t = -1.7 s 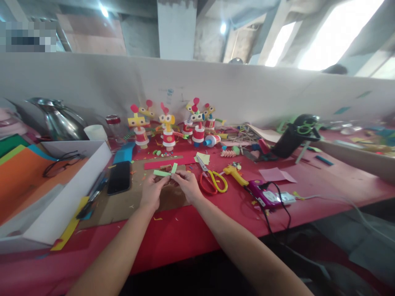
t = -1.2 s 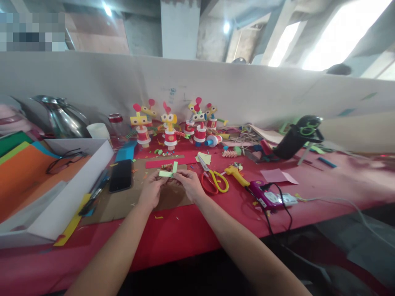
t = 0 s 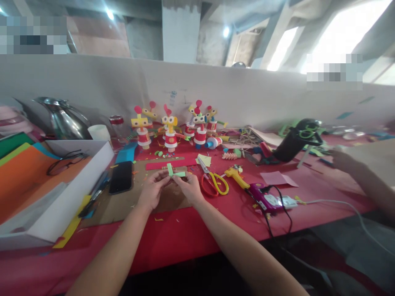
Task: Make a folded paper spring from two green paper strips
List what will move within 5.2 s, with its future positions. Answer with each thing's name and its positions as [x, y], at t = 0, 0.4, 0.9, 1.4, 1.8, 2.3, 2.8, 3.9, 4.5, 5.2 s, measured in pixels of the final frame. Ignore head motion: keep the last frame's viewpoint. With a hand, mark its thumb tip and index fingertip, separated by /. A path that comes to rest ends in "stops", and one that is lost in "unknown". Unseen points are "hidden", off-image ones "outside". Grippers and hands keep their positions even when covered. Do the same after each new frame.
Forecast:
left hand: [171, 177]/[169, 171] [172, 178]/[172, 174] [171, 183]/[170, 179] [171, 183]/[168, 181] [171, 183]/[168, 181] [171, 176]/[170, 175] [173, 177]/[171, 173] stops
right hand: [174, 175]/[172, 173] [174, 178]/[171, 174] [168, 184]/[168, 177] [172, 183]/[169, 179] [173, 184]/[169, 181] [173, 178]/[168, 179] stops

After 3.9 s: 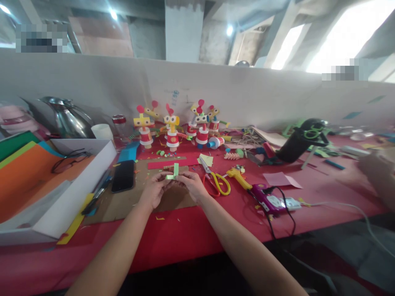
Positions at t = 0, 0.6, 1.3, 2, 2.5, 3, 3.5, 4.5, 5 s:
right hand: [176, 176]/[174, 177] [174, 178]/[171, 177] [173, 177]/[170, 176] [175, 176]/[181, 173] [173, 179]/[176, 173] [171, 181]/[171, 177] [172, 180]/[171, 178] [172, 179]/[172, 174] [177, 176]/[176, 177]

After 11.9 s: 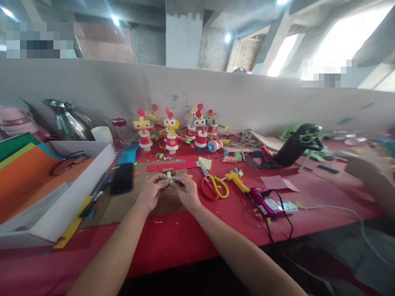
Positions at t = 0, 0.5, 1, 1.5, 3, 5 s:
green paper strips spring: [170, 178] [168, 178] [171, 176] [171, 178] [171, 178] [162, 174]
left hand: [171, 180]/[167, 178] [170, 180]/[166, 180] [171, 182]/[169, 175] [171, 181]/[168, 178] [172, 179]/[171, 178] [163, 173]/[160, 175]
right hand: [171, 183]/[170, 180] [170, 181]/[170, 180] [175, 177]/[174, 177] [173, 178]/[172, 179] [174, 180]/[172, 176] [185, 207]/[181, 212]

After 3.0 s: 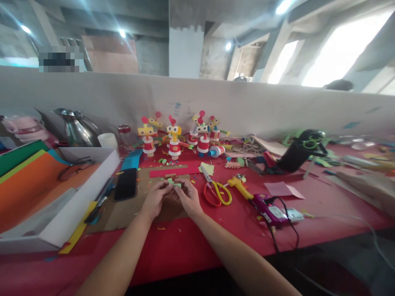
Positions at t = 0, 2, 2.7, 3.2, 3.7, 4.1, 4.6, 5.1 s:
green paper strips spring: [174, 184] [164, 180] [174, 186] [178, 185] [175, 184] [175, 184] [174, 180] [177, 183]
left hand: [175, 185]/[173, 184] [166, 179]/[163, 181] [175, 187]/[175, 185] [182, 187]/[180, 184] [176, 187]/[176, 183] [175, 186]/[174, 183] [173, 183]/[171, 182] [177, 184]/[175, 182]
right hand: [176, 186]/[175, 182] [187, 215]/[183, 219] [176, 188]/[175, 185] [179, 186]/[179, 186] [177, 185]/[176, 187] [178, 184]/[178, 186] [174, 188]/[176, 183] [177, 188]/[177, 184]

